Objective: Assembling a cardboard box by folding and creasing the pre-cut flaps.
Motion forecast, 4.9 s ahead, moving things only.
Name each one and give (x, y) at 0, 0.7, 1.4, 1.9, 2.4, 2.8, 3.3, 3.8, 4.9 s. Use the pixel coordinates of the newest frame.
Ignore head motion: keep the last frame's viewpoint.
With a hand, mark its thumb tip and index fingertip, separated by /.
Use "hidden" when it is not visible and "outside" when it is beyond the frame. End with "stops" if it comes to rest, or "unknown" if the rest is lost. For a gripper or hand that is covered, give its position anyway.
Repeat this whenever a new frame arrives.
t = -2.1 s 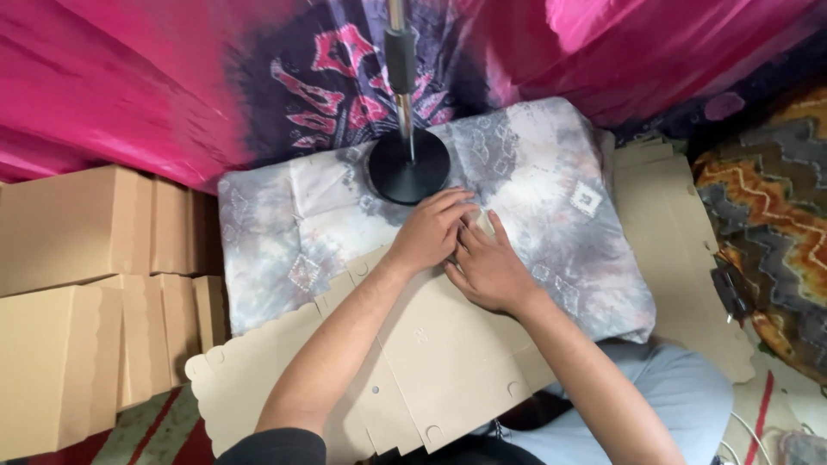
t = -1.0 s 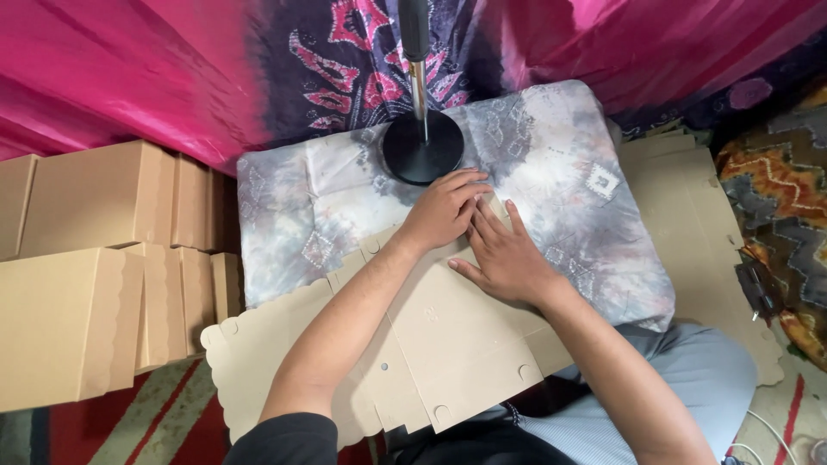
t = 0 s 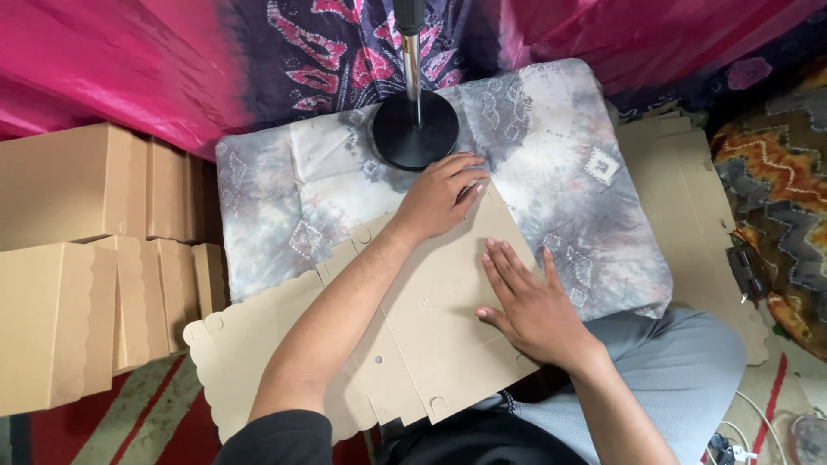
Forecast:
right hand: (475, 314)/(482, 259) (430, 246)/(451, 199) (461, 301)/(475, 245) (513, 351)/(510, 306) (474, 273)/(474, 241) (456, 245)/(462, 213) (459, 276)/(470, 229) (507, 353)/(506, 298) (454, 269)/(467, 230)

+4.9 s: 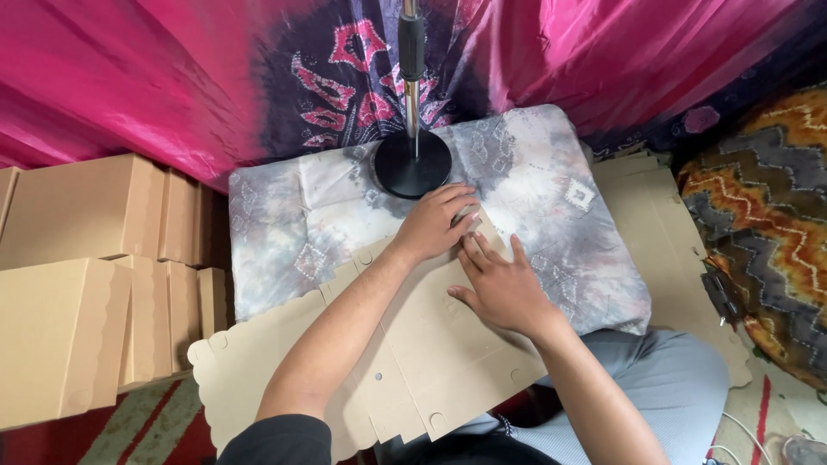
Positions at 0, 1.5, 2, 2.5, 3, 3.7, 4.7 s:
right hand: (450, 288)/(461, 253) (502, 375)/(508, 329) (470, 328)/(483, 287) (448, 276)/(459, 245) (456, 296)/(466, 258) (509, 384)/(506, 336) (462, 291)/(467, 256)

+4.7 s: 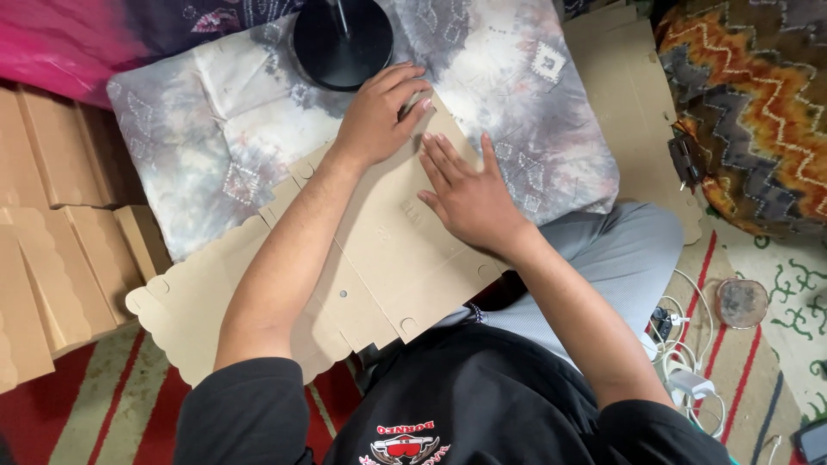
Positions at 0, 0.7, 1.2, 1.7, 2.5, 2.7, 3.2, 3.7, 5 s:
flat die-cut cardboard box blank: (344, 248) (348, 257) (404, 256) (476, 225) (555, 173) (516, 158) (514, 161) (522, 154) (525, 155)
left hand: (428, 101)/(430, 86) (429, 97)/(424, 75) (410, 37)/(394, 46) (235, 33)/(204, 129) (287, 284)/(287, 300) (330, 257)/(327, 261) (415, 181)/(381, 144) (397, 164)/(368, 139) (415, 231)/(385, 204)
right hand: (421, 193)/(422, 153) (510, 253)/(481, 236) (594, 200)/(551, 190) (676, 114)/(704, 11) (544, 72)/(522, 8) (471, 75)/(449, 38) (430, 52)/(433, 40) (429, 44)/(435, 35) (428, 44)/(431, 36)

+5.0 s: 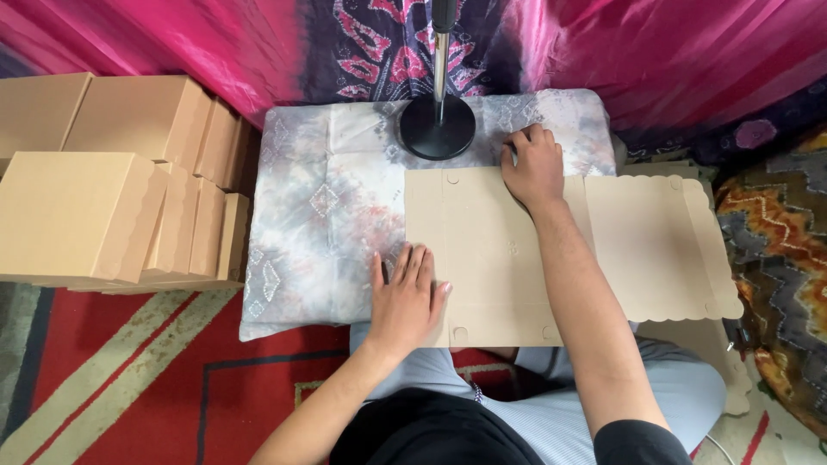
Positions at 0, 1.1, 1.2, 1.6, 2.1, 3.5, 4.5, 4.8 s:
left hand: (448, 283)/(430, 254) (463, 274)/(447, 250) (463, 286)/(448, 263) (469, 292)/(448, 258) (471, 225)/(446, 200) (431, 229)/(406, 206) (473, 224)/(447, 205) (476, 225)/(446, 207)

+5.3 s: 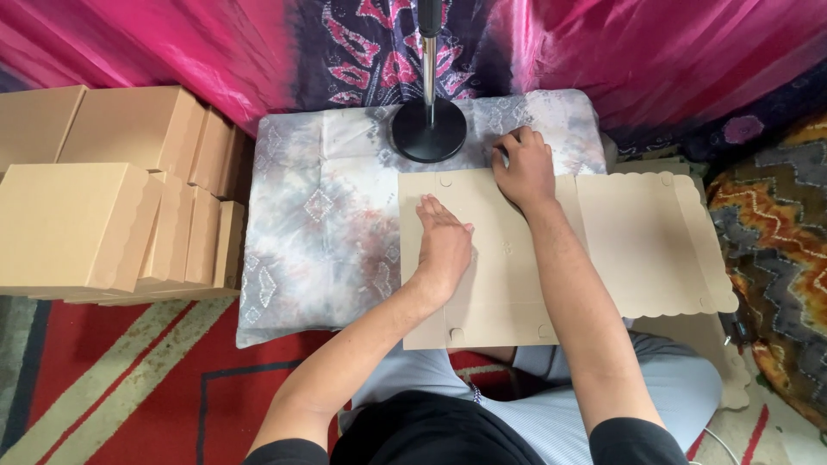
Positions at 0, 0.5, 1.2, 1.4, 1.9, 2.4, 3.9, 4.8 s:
left hand: (471, 226)/(438, 213) (484, 228)/(459, 211) (513, 227)/(498, 202) (520, 229)/(509, 204) (508, 234)/(498, 206) (460, 233)/(447, 207) (421, 233)/(408, 211) (427, 234)/(415, 208)
right hand: (493, 153)/(497, 149) (494, 153)/(497, 149) (494, 154)/(498, 149) (493, 153)/(498, 148) (494, 154)/(497, 149) (494, 155)/(496, 150) (451, 202)/(440, 195) (446, 212)/(455, 212)

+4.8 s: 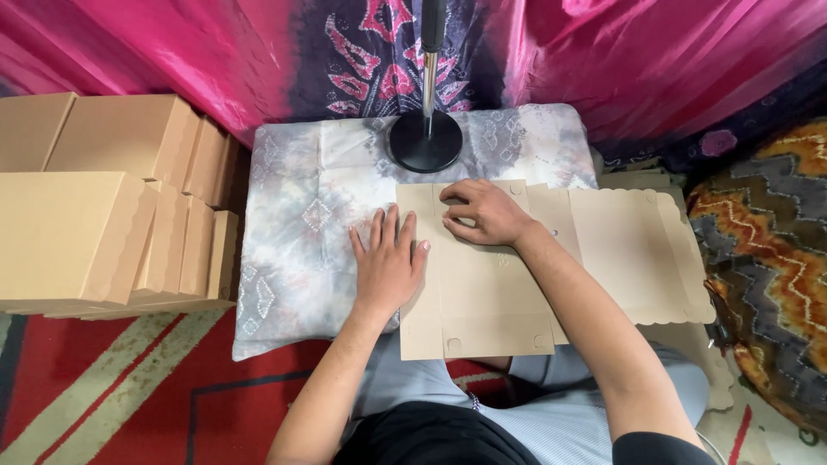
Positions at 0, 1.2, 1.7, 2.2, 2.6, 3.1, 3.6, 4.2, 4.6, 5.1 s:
left hand: (425, 243)/(413, 217) (430, 243)/(416, 217) (430, 243)/(415, 217) (485, 242)/(478, 217) (539, 236)/(528, 209) (504, 237)/(497, 213) (427, 240)/(419, 217) (403, 267)/(389, 231) (404, 268)/(389, 231) (421, 252)/(417, 232)
right hand: (443, 221)/(452, 221) (554, 215)/(562, 216) (568, 208)/(577, 212) (572, 214)/(552, 186) (570, 214)/(549, 186) (568, 213)/(547, 187) (567, 213)/(548, 188) (568, 214)/(547, 186) (539, 226)/(548, 193) (514, 240)/(522, 206)

